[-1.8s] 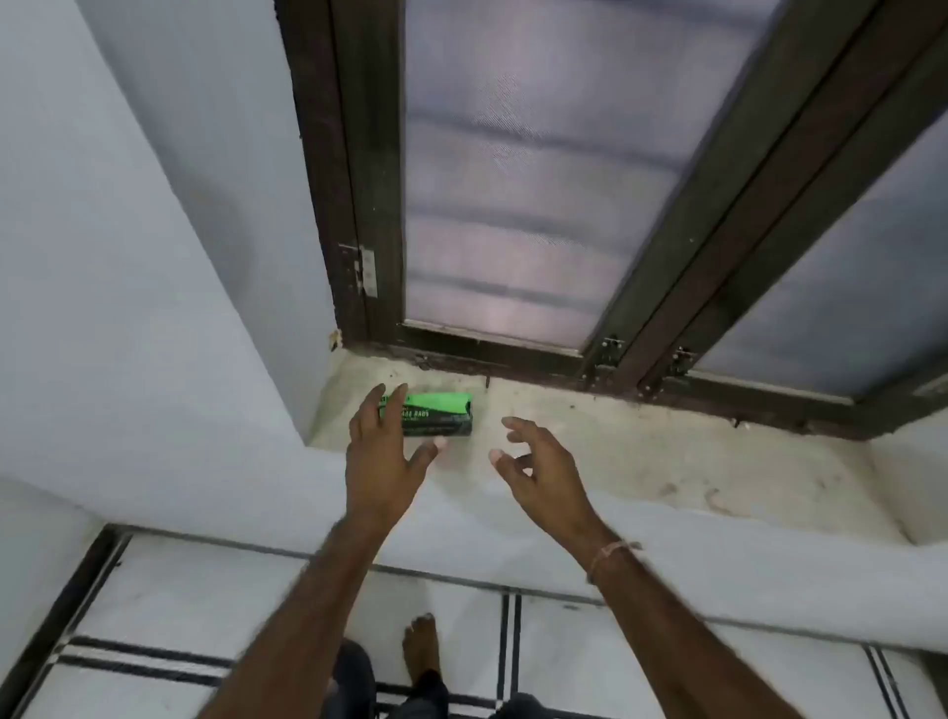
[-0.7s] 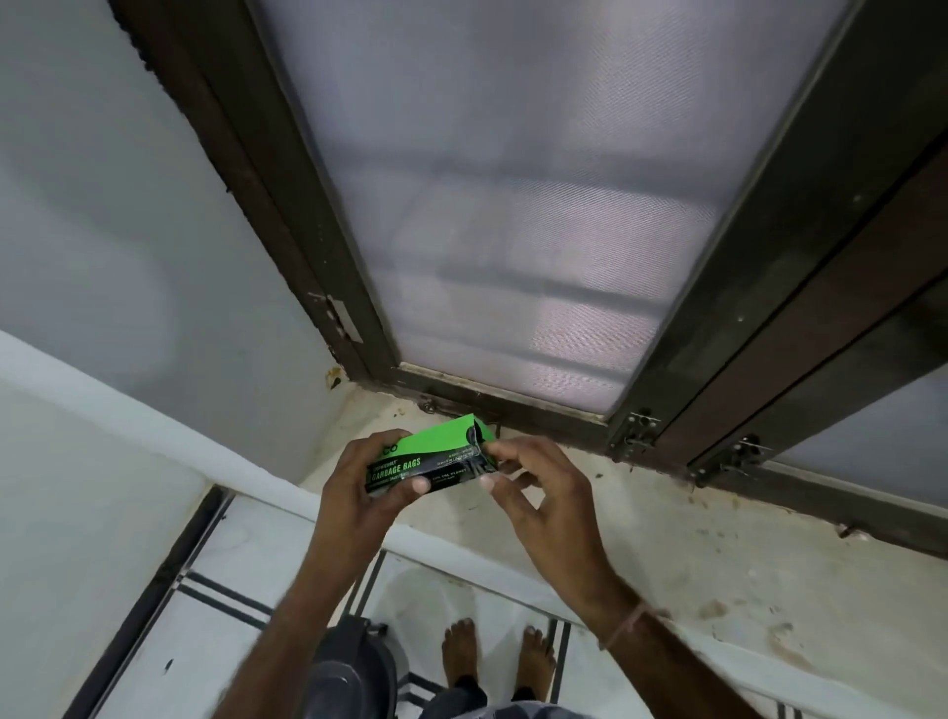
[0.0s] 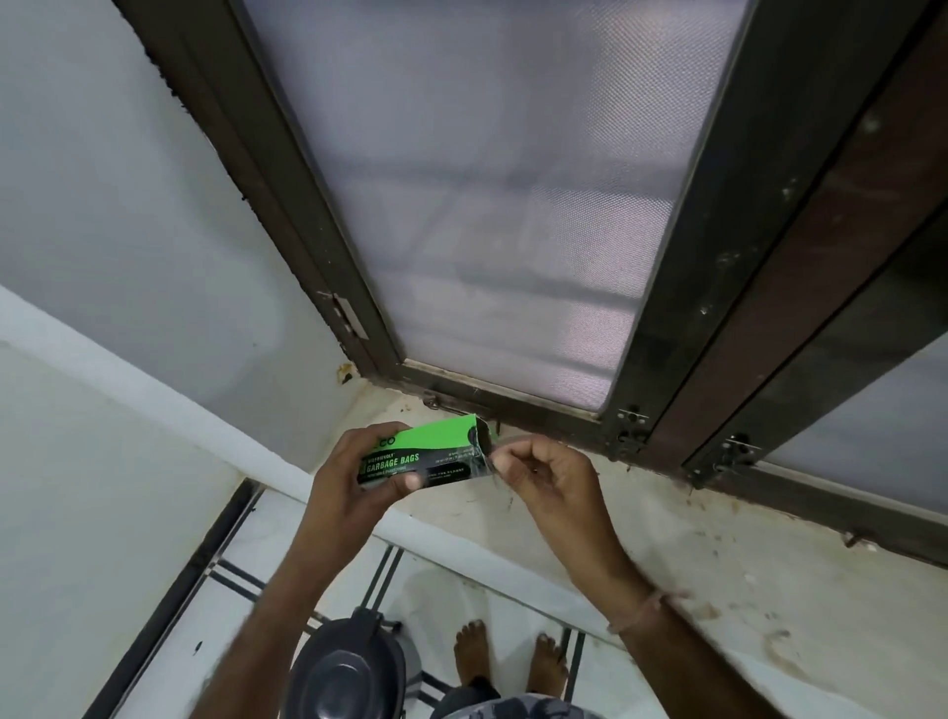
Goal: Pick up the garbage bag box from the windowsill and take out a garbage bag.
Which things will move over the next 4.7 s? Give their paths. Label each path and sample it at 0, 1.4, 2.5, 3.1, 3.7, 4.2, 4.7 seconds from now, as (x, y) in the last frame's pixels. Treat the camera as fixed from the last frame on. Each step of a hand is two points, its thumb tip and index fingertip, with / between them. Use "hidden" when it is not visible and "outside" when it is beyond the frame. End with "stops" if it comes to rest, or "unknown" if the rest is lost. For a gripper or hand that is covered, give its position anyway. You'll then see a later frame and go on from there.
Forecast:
green and black garbage bag box: (424, 455) (405, 447) (372, 453) stops
black garbage bag roll: hidden (526, 479) (412, 553) (393, 571) (376, 550) (373, 559) (365, 561)
black garbage bag: hidden hidden (464, 542) (453, 572) (437, 542) (427, 548) (422, 554)
left hand: (420, 480)/(407, 432) (375, 465)/(392, 418) (415, 500)/(452, 502) (389, 497)/(438, 515) (362, 488)/(421, 496) (359, 489)/(421, 502) (351, 487)/(413, 505)
right hand: (501, 457)/(494, 456) (532, 494)/(538, 477) (487, 492)/(476, 508) (455, 508)/(449, 531) (466, 493)/(440, 494) (432, 487)/(417, 497) (422, 492)/(411, 502)

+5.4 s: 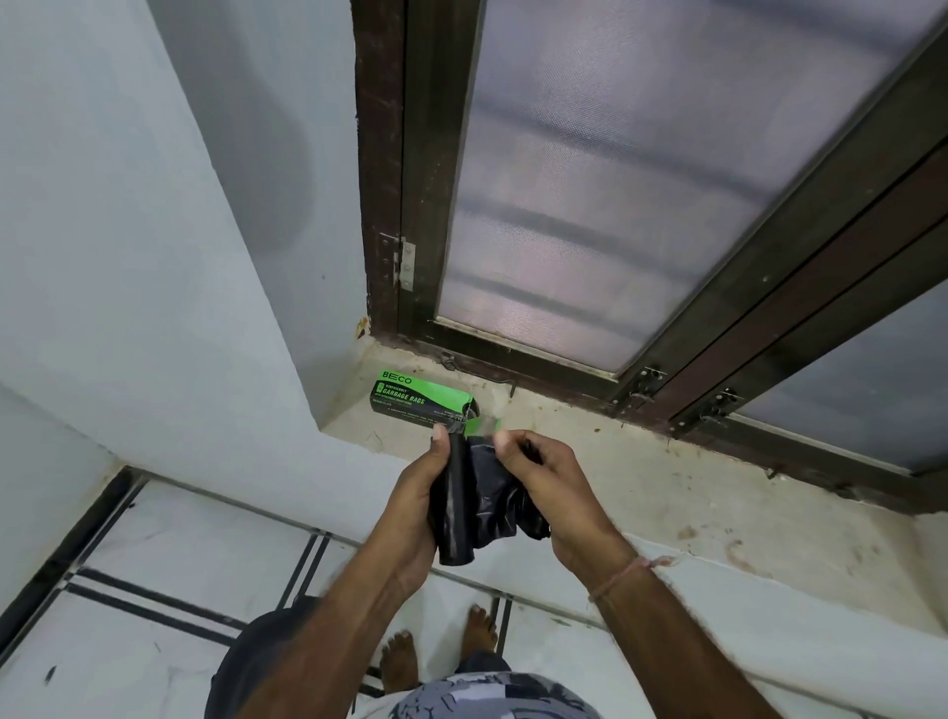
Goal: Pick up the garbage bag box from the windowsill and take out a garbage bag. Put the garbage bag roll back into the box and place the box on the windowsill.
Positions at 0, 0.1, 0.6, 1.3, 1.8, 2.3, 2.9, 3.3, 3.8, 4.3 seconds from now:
green and black garbage bag box: (422, 400) (422, 400) (422, 400) (422, 400) (422, 400) (422, 400) (422, 400) (422, 400) (435, 401) (443, 410)
black garbage bag roll: (453, 500) (451, 503) (456, 508) (461, 513) (472, 515) (475, 506) (429, 475) (451, 460) (530, 415) (541, 403)
black garbage bag: (504, 492) (504, 495) (506, 497) (508, 498) (514, 509) (509, 495) (536, 494) (517, 515) (576, 484) (585, 463)
left hand: (440, 426)/(491, 442) (438, 425)/(491, 444) (448, 428)/(491, 446) (457, 435)/(494, 456) (468, 435)/(502, 463) (458, 432)/(491, 452) (400, 402)/(428, 425) (423, 404)/(438, 409) (457, 402)/(423, 359) (446, 436)/(439, 390)
right hand: (496, 434)/(481, 449) (490, 444)/(484, 455) (497, 446)/(487, 462) (493, 454)/(492, 461) (493, 458)/(496, 465) (496, 440)/(491, 450) (530, 451)/(545, 438) (459, 466)/(458, 447) (550, 425)/(543, 413) (560, 407)/(553, 396)

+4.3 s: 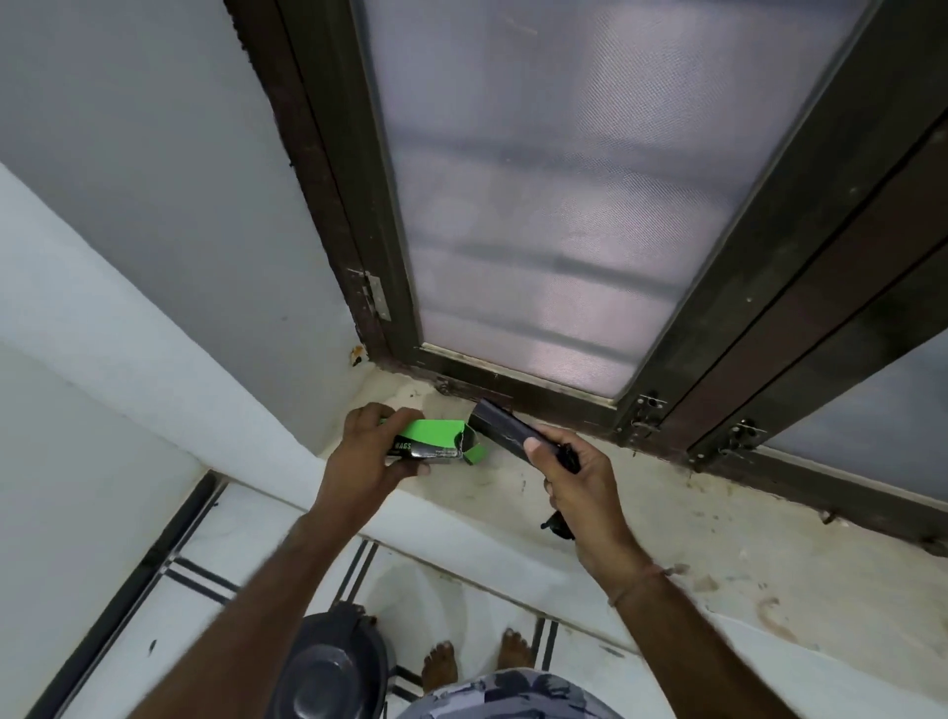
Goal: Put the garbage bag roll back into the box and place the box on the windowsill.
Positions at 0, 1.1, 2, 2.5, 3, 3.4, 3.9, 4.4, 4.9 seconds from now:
green and black garbage bag box: (424, 440) (435, 459) (457, 474) (454, 473) (455, 474) (457, 481) (464, 473) (463, 472) (456, 473)
black garbage bag roll: (517, 436) (540, 463) hidden hidden hidden hidden hidden hidden hidden
black garbage bag: (563, 504) (590, 527) (558, 472) (574, 490) (559, 465) (553, 468) (566, 471) (563, 464) (547, 473)
left hand: (425, 468)/(419, 420) (446, 485)/(431, 435) (474, 504)/(449, 453) (460, 508)/(443, 452) (461, 501)/(445, 448) (465, 507)/(454, 454) (469, 497)/(457, 450) (469, 499)/(458, 449) (462, 495)/(453, 450)
right hand: (535, 441)/(532, 428) (545, 464)/(547, 444) (515, 464)/(511, 446) (534, 451)/(516, 429) (513, 470)/(510, 445) (509, 482)/(513, 473) (516, 453)/(528, 457) (513, 452)/(518, 461) (506, 462)/(506, 446)

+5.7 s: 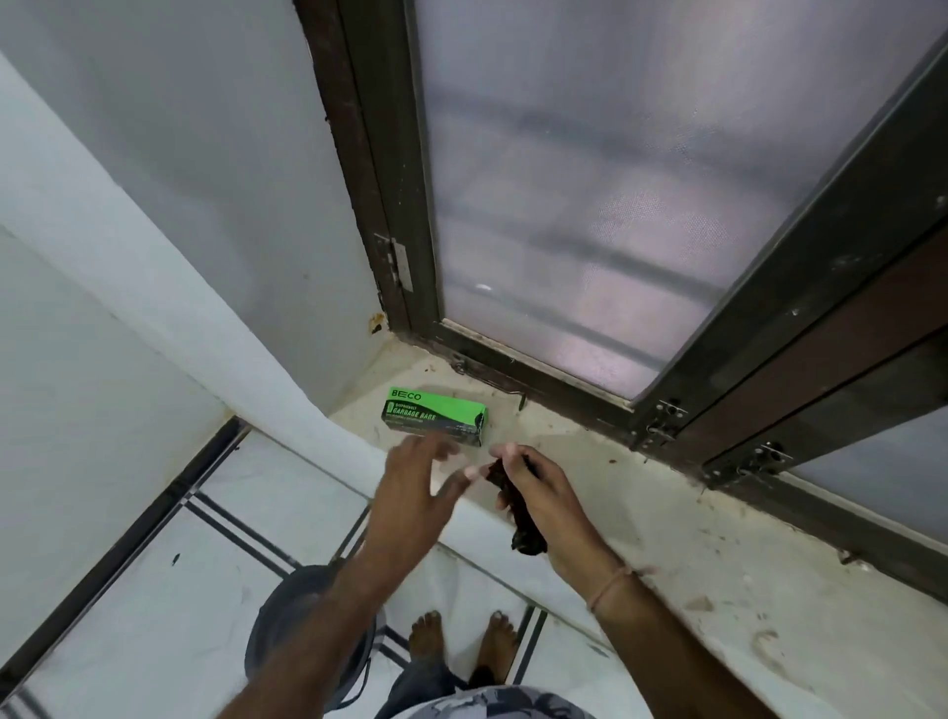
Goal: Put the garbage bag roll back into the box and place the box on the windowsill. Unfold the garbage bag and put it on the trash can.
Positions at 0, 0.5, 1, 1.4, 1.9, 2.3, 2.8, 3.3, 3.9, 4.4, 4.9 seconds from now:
black garbage bag: (520, 507) (389, 550) (156, 710) outside outside outside outside outside outside outside outside
left hand: (475, 467)/(458, 452) (352, 517)/(367, 530) (95, 692)/outside outside outside outside outside outside outside outside outside
right hand: (510, 443)/(488, 456) (393, 507)/(397, 535) (180, 649)/(197, 659) outside outside outside outside outside outside outside outside

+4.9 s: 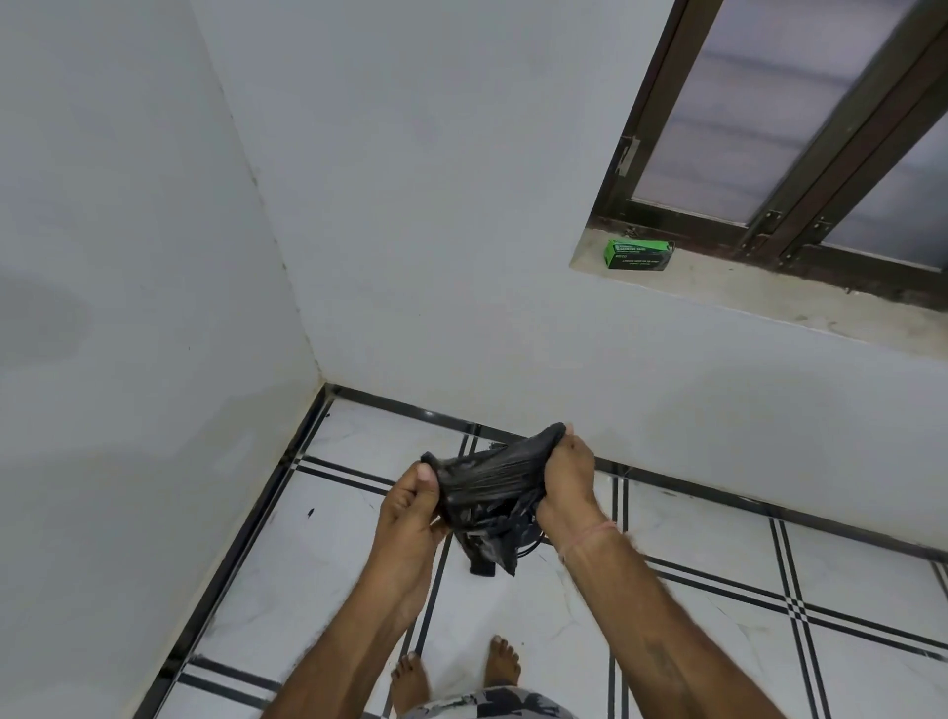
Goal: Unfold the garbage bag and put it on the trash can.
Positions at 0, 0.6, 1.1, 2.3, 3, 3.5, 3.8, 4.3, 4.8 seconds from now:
black garbage bag: (493, 489) (492, 497) (490, 456) (526, 453) (503, 462) (511, 467) (511, 470) (513, 507) (463, 504)
left hand: (432, 465)/(468, 473) (501, 458)/(501, 482) (492, 422)/(500, 450) (419, 415)/(457, 435) (376, 442)/(381, 431) (373, 482)/(392, 480) (392, 418)/(440, 431) (433, 432)/(465, 468) (385, 422)/(420, 457)
right hand: (564, 429)/(540, 441) (526, 397)/(514, 421) (498, 420)/(483, 434) (584, 408)/(576, 409) (573, 435)/(555, 434) (610, 394)/(596, 385) (563, 382)/(539, 407) (552, 419)/(532, 458) (511, 448)/(502, 489)

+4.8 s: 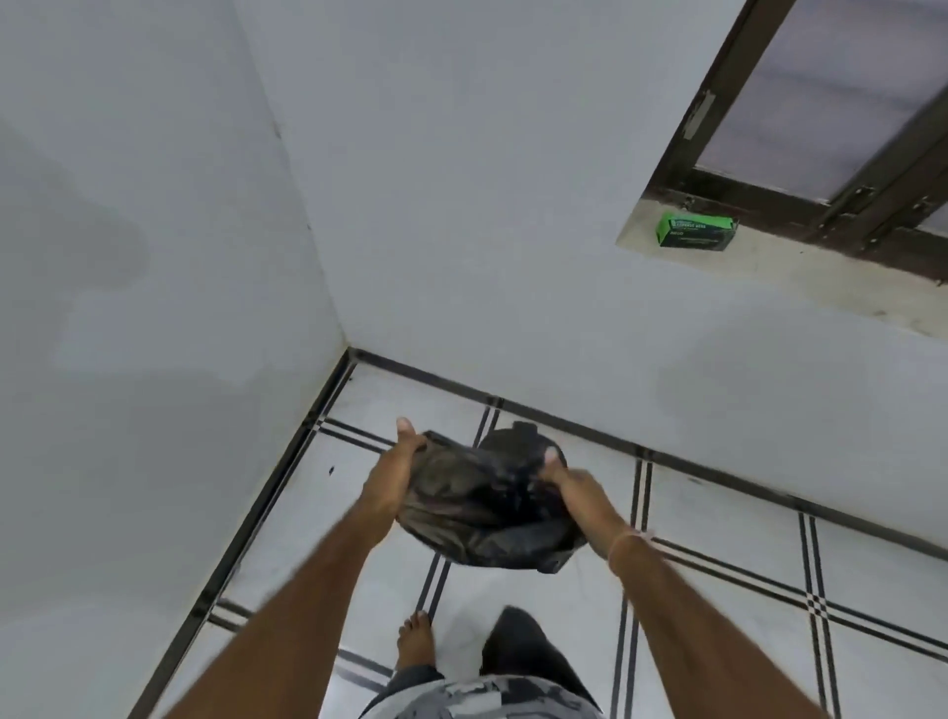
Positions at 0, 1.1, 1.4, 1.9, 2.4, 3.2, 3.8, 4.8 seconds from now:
black garbage bag: (486, 504) (526, 393) (536, 431) (520, 461) (524, 446) (522, 472) stops
left hand: (407, 413)/(442, 450) (458, 337)/(487, 356) (479, 385)/(496, 403) (484, 429)/(497, 441) (491, 416)/(492, 423) (473, 477)/(485, 476) (479, 484)/(480, 490) (477, 494)/(479, 497)
right hand: (541, 448)/(527, 486) (593, 360)/(571, 375) (597, 411)/(576, 419) (566, 444)/(552, 450) (563, 439)/(561, 440) (566, 507)/(564, 513) (532, 517)/(525, 519) (538, 529)/(533, 527)

